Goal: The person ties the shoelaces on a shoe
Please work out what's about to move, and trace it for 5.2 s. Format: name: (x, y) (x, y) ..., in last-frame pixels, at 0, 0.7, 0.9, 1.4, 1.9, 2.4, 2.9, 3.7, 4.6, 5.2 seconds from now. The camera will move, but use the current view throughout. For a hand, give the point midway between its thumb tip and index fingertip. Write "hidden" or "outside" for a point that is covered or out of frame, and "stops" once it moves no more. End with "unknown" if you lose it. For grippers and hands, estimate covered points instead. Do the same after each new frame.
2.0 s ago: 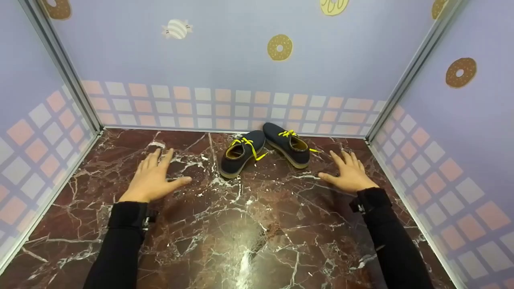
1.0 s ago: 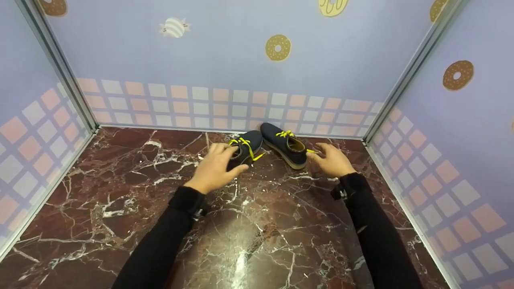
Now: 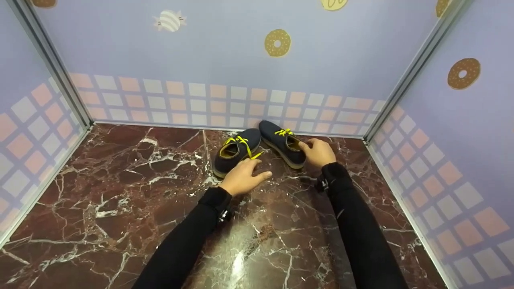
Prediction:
navy shoe with yellow laces: (283, 144) (283, 148) (282, 149) (282, 153) (278, 167) (273, 181) (260, 203) (246, 232) stops
left hand: (263, 163) (262, 166) (262, 167) (260, 164) (263, 162) (261, 178) (246, 202) (231, 236) (234, 240) (236, 234)
right hand: (300, 140) (297, 151) (296, 152) (293, 154) (285, 166) (282, 182) (270, 205) (260, 239) (260, 247) (260, 240)

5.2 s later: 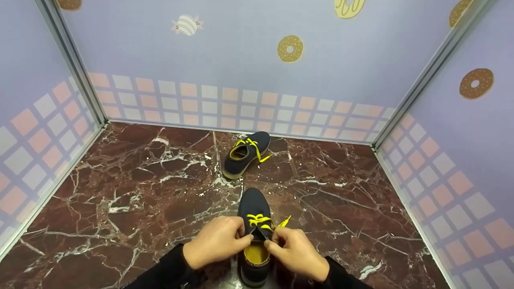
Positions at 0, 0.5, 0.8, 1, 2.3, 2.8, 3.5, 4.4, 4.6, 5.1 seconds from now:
left hand: (245, 234) (251, 224) (253, 225) (251, 225) (227, 193) (226, 194) (228, 193) (235, 185) (240, 182) (248, 184)
right hand: (268, 242) (266, 229) (266, 229) (268, 229) (283, 205) (283, 197) (284, 193) (286, 180) (283, 177) (277, 171)

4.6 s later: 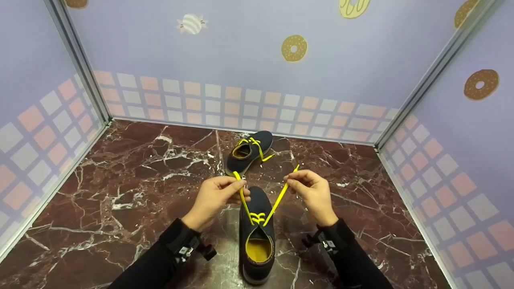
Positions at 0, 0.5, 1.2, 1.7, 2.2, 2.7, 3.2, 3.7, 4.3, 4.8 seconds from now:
left hand: (243, 181) (251, 183) (260, 190) (266, 195) (268, 198) (271, 201) (267, 201) (263, 200) (261, 196) (265, 194)
right hand: (286, 176) (279, 170) (276, 168) (275, 169) (274, 168) (274, 168) (274, 165) (275, 173) (272, 194) (276, 184)

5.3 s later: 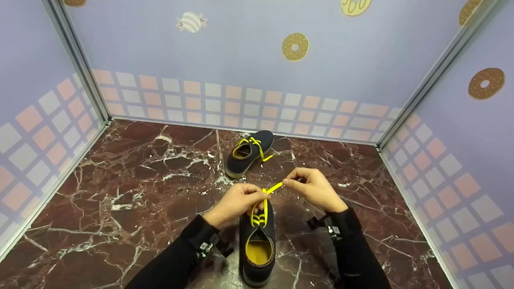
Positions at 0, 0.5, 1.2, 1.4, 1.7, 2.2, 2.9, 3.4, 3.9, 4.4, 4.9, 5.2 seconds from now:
right hand: (282, 180) (279, 193) (277, 199) (277, 199) (275, 199) (273, 201) (268, 205) (268, 207) (268, 206) (268, 205) (268, 209) (267, 212)

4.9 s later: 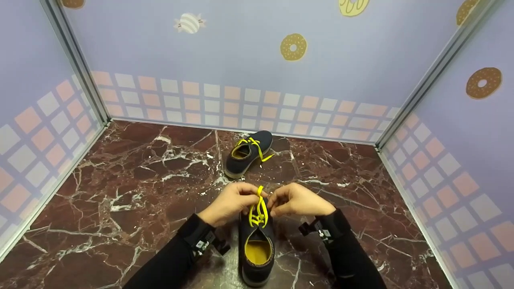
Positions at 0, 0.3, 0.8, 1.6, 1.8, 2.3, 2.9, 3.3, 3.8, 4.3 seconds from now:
left hand: (260, 196) (260, 196) (259, 195) (257, 195) (259, 192) (248, 198) (228, 225) (231, 222) (241, 225) (244, 228)
right hand: (267, 209) (266, 212) (263, 217) (268, 212) (271, 210) (283, 209) (296, 213) (286, 214) (266, 222) (265, 225)

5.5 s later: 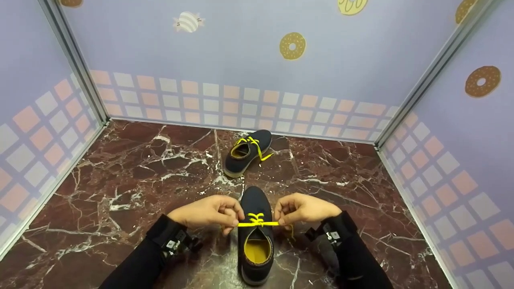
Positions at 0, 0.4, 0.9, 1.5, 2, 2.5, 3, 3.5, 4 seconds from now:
left hand: (236, 219) (233, 222) (229, 224) (233, 211) (236, 214) (242, 224) (243, 215) (246, 202) (245, 203)

